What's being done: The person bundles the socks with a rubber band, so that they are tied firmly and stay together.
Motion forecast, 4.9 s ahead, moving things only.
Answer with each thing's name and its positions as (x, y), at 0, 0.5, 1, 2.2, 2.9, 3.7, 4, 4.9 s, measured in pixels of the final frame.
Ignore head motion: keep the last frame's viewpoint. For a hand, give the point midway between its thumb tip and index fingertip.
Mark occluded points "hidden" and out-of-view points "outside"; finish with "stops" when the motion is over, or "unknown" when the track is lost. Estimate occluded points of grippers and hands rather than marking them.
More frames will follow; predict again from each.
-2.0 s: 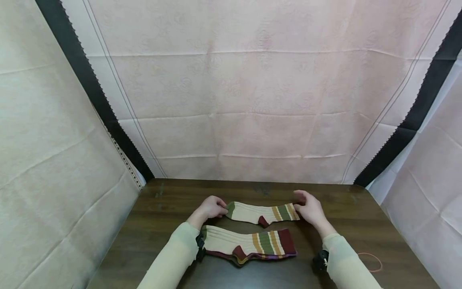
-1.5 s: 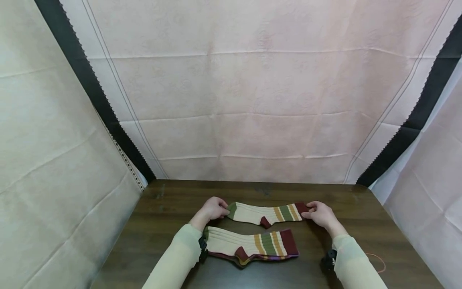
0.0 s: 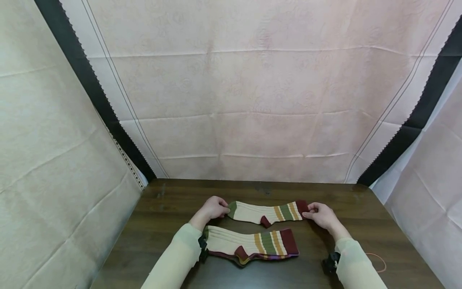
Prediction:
cream striped sock with green toe: (266, 214) (266, 214) (264, 213) (255, 212) (252, 230) (249, 240) stops
left hand: (227, 210) (227, 209) (225, 205) (212, 200) (206, 213) (202, 224) (201, 227) (200, 233)
right hand: (304, 212) (303, 211) (302, 207) (296, 207) (292, 223) (290, 234) (289, 239) (291, 239)

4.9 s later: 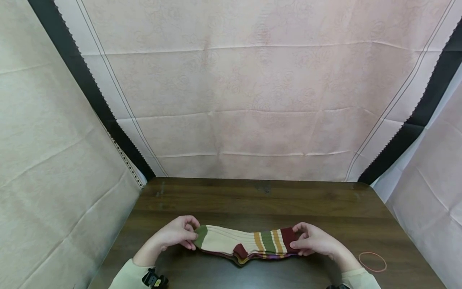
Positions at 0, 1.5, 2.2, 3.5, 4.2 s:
cream striped sock with green toe: (247, 242) (255, 246) (235, 237) (232, 237) (231, 236)
stack of striped socks: (246, 256) (246, 256) (248, 246) (247, 241) (246, 240)
orange-red rubber band: (373, 262) (373, 262) (373, 262) (373, 262) (362, 261)
left hand: (199, 232) (258, 234) (271, 249) (265, 240) (265, 239)
right hand: (290, 239) (285, 236) (282, 224) (304, 225) (361, 262)

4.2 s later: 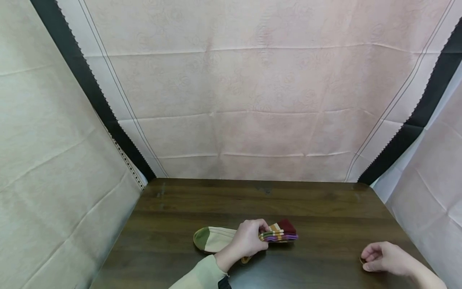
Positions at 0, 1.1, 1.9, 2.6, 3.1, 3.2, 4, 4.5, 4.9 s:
orange-red rubber band: (363, 261) (344, 242) (301, 236) (298, 231) (297, 230) (295, 229) (282, 230) (274, 235) (273, 236)
right hand: (361, 262) (344, 243) (302, 229) (298, 231) (291, 227) (289, 227) (278, 229) (269, 233) (271, 233)

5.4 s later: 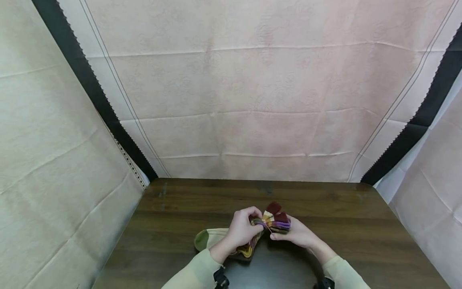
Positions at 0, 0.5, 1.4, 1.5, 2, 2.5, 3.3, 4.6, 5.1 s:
orange-red rubber band: (267, 227) (265, 221) (265, 230) (266, 231) (268, 231) (269, 234) (267, 226) (275, 216) (274, 225)
left hand: (261, 223) (256, 212) (253, 213) (254, 213) (261, 218) (265, 217) (255, 215) (258, 218) (266, 222)
right hand: (269, 225) (272, 225) (267, 237) (267, 233) (269, 230) (269, 230) (271, 245) (288, 214) (278, 211)

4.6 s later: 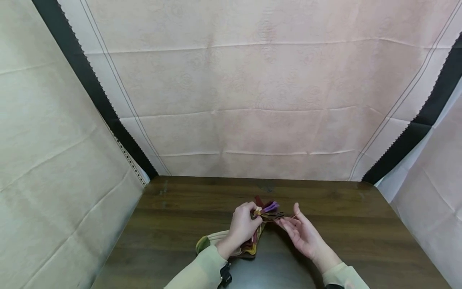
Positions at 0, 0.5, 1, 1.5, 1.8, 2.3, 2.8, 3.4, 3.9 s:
cream striped sock with green toe: (222, 236) (223, 236) (226, 234) (236, 228) stops
stack of striped socks: (250, 242) (251, 246) (251, 246) (249, 232) (250, 229) stops
orange-red rubber band: (276, 215) (275, 224) (271, 226) (268, 228) stops
left hand: (258, 216) (267, 221) (274, 235) (261, 243) (260, 243) (260, 243) (260, 244) stops
right hand: (289, 213) (279, 209) (279, 222) (278, 221) (276, 224) (274, 221) (278, 228) (274, 229) (270, 231)

